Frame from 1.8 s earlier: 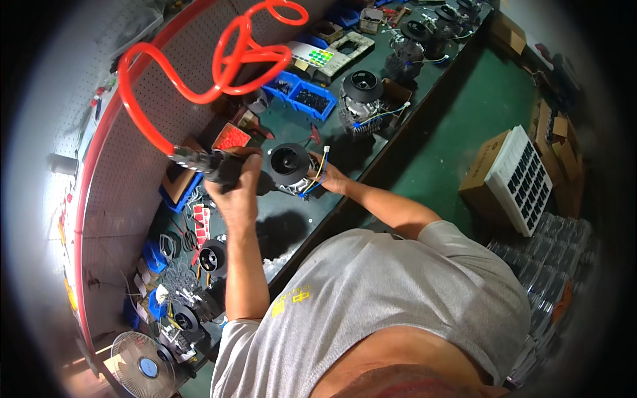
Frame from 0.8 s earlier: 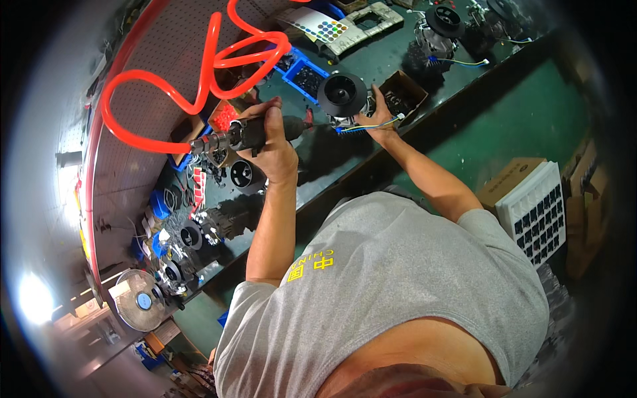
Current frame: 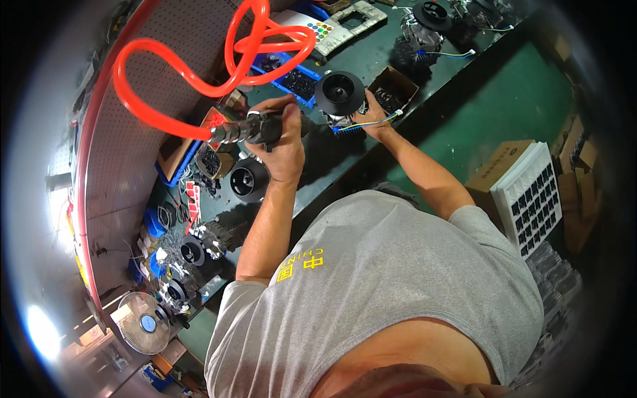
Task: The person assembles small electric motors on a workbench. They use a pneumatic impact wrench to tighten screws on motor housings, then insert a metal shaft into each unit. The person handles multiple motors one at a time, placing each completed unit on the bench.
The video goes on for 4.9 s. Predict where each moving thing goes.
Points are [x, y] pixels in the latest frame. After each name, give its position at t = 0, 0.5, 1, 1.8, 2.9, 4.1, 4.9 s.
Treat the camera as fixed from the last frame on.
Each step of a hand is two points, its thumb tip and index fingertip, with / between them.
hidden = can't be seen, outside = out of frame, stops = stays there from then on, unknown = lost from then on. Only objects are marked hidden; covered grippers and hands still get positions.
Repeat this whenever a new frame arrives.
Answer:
black pneumatic screwdriver with red coiled hose: [269, 128] [297, 91] [288, 95] [272, 54] [316, 39] [319, 38] [326, 96]
left hand: [295, 104]/[287, 99] [327, 84]/[321, 84] [317, 84]/[307, 83] [285, 34]/[275, 28] [341, 33]/[328, 23] [347, 32]/[339, 28] [358, 83]/[346, 73]
right hand: [347, 114]/[357, 88] [347, 115]/[359, 89] [339, 121]/[355, 89] [340, 126]/[355, 90] stops

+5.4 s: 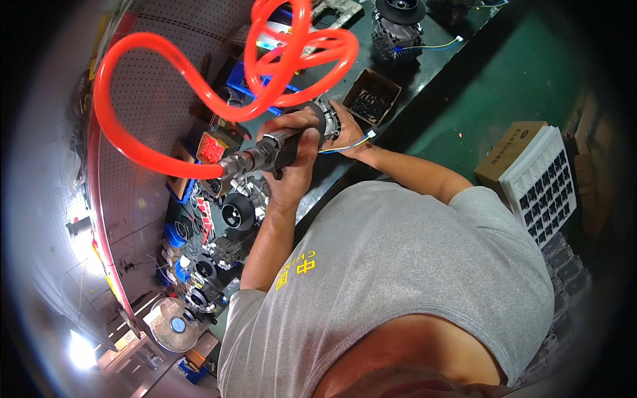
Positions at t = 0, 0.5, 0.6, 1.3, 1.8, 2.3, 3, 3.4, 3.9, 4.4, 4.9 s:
black pneumatic screwdriver with red coiled hose: [284, 147] [287, 140] [287, 139] [285, 145] [201, 143] [202, 146] [211, 122] [246, 80] [236, 86] [228, 99] [197, 91]
small motor with black impeller: [318, 123] [320, 121] [320, 121] [312, 120] [296, 134] [283, 145] [288, 140] [296, 135] [291, 134] [291, 135] [310, 120]
left hand: [313, 131]/[299, 122] [315, 121]/[307, 121] [316, 119]/[307, 120] [312, 123]/[301, 122] [218, 126]/[214, 124] [208, 127]/[207, 126] [223, 111]/[220, 109] [262, 84]/[255, 81] [257, 84]/[251, 84] [250, 88]/[243, 90] [223, 66]/[214, 65]
right hand: [318, 146]/[333, 101] [318, 148]/[333, 101] [318, 148]/[332, 101] [318, 148]/[328, 103] [326, 137]/[327, 105] [329, 138]/[323, 125] [333, 134]/[327, 122] [337, 133]/[331, 123] [331, 136]/[328, 115] [325, 141]/[328, 101] [354, 138]/[343, 108]

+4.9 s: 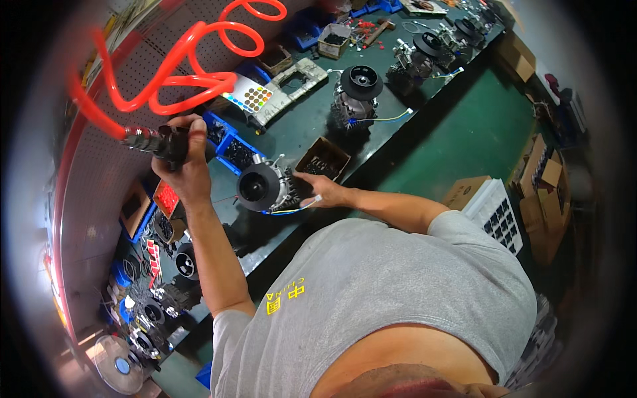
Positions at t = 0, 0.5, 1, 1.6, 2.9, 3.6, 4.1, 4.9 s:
black pneumatic screwdriver with red coiled hose: [174, 144] [303, 103] [310, 96] [344, 65] [313, 50] [332, 37] [332, 37] [342, 33]
small motor with black impeller: [358, 92] [358, 92] [344, 97] [353, 95] [341, 101] stops
left hand: [200, 126]/[193, 122] [313, 82]/[303, 77] [324, 76]/[311, 70] [368, 63]/[364, 63] [320, 39]/[310, 33] [337, 28]/[332, 20] [337, 26]/[331, 20] [355, 29]/[349, 27]
right hand: [302, 202]/[295, 174] [368, 112]/[380, 87] [347, 115]/[358, 88] [354, 111]/[357, 91] [347, 120]/[354, 92] [348, 119]/[354, 93] unknown

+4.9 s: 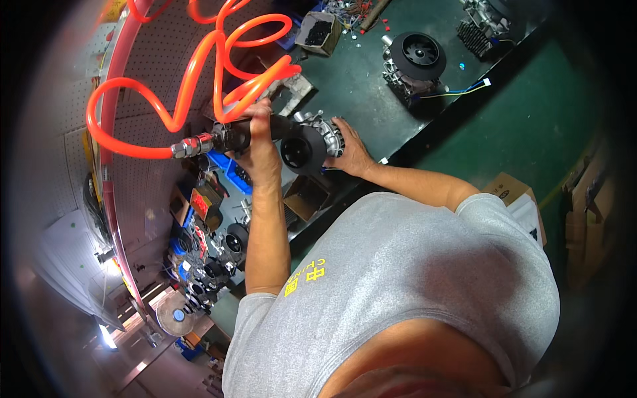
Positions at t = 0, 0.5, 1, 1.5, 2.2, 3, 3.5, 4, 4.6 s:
black pneumatic screwdriver with red coiled hose: [242, 134] [246, 128] [246, 122] [263, 181] [276, 173] [298, 158] [293, 169] [193, 181] [210, 170]
small motor with black impeller: [311, 145] [311, 145] [310, 150] [317, 156] [321, 156] [299, 165] [286, 171] [284, 175] [267, 191]
left hand: [264, 110]/[256, 107] [268, 104]/[255, 105] [270, 102]/[260, 102] [288, 164]/[276, 152] [307, 159]/[295, 149] [325, 155]/[318, 151] [312, 171]/[303, 163] [203, 175]/[200, 171] [213, 158]/[211, 158]
right hand: [322, 162]/[337, 118] [321, 163]/[336, 119] [322, 160]/[337, 116] [325, 162]/[341, 119] [324, 161]/[341, 119] [325, 153]/[334, 115] [333, 154]/[334, 117] [333, 151]/[334, 124] [324, 159]/[325, 136]

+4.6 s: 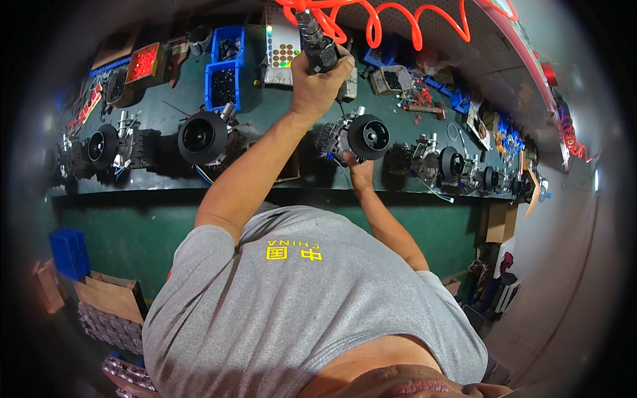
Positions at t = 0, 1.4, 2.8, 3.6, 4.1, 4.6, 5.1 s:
black pneumatic screwdriver with red coiled hose: [322, 57] [396, 80] [462, 155] [468, 164] [469, 171] [469, 167] [501, 154]
small motor with black impeller: [360, 138] [364, 139] [390, 144] stops
small motor with black impeller: [441, 163] [441, 163] [428, 152] [429, 157] [431, 162] [423, 154] [422, 155]
left hand: [352, 61]/[347, 57] [408, 100]/[406, 94] [470, 154]/[468, 145] [473, 175]/[475, 172] [474, 181]/[474, 180] [473, 171]/[472, 167] [507, 147]/[506, 141]
right hand: [344, 152]/[353, 138] [336, 153]/[360, 138] [413, 162]/[428, 155] [411, 164]/[428, 156] [411, 166]/[427, 157] stops

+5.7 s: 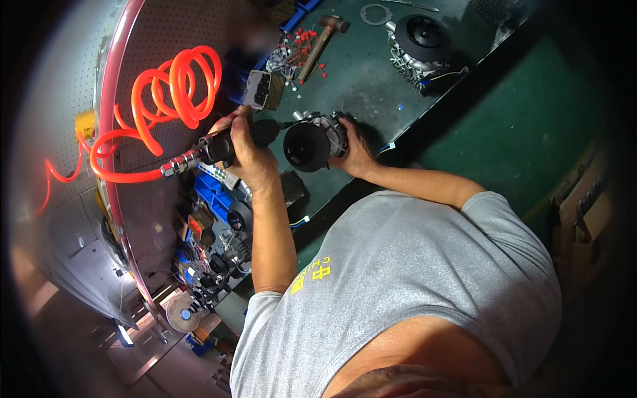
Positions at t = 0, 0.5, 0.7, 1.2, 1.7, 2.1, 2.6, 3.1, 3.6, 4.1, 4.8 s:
black pneumatic screwdriver with red coiled hose: [234, 142] [242, 127] [244, 125] [248, 116] [234, 140] [277, 171] [290, 172] [291, 161] [303, 152] [261, 165] [218, 164]
small motor with black impeller: [314, 143] [313, 143] [312, 144] [315, 138] [316, 134] [327, 137] [332, 137] [335, 137] [306, 133] [324, 122] [340, 118]
left hand: [238, 120]/[230, 120] [257, 104]/[252, 103] [261, 101]/[254, 102] [271, 94]/[265, 96] [252, 118]/[243, 109] [307, 154]/[292, 146] [315, 155]/[303, 147] [323, 147]/[311, 146] [331, 150]/[320, 146] [285, 177]/[274, 165] [227, 160]/[223, 155]
right hand: [328, 158]/[342, 119] [328, 159]/[341, 120] [328, 159]/[341, 120] [328, 155]/[341, 118] [329, 152]/[341, 117] [330, 153]/[341, 116] [330, 154]/[341, 117] [329, 154]/[342, 116] [330, 149]/[335, 116] [344, 142]/[342, 119] [342, 140]/[343, 118]

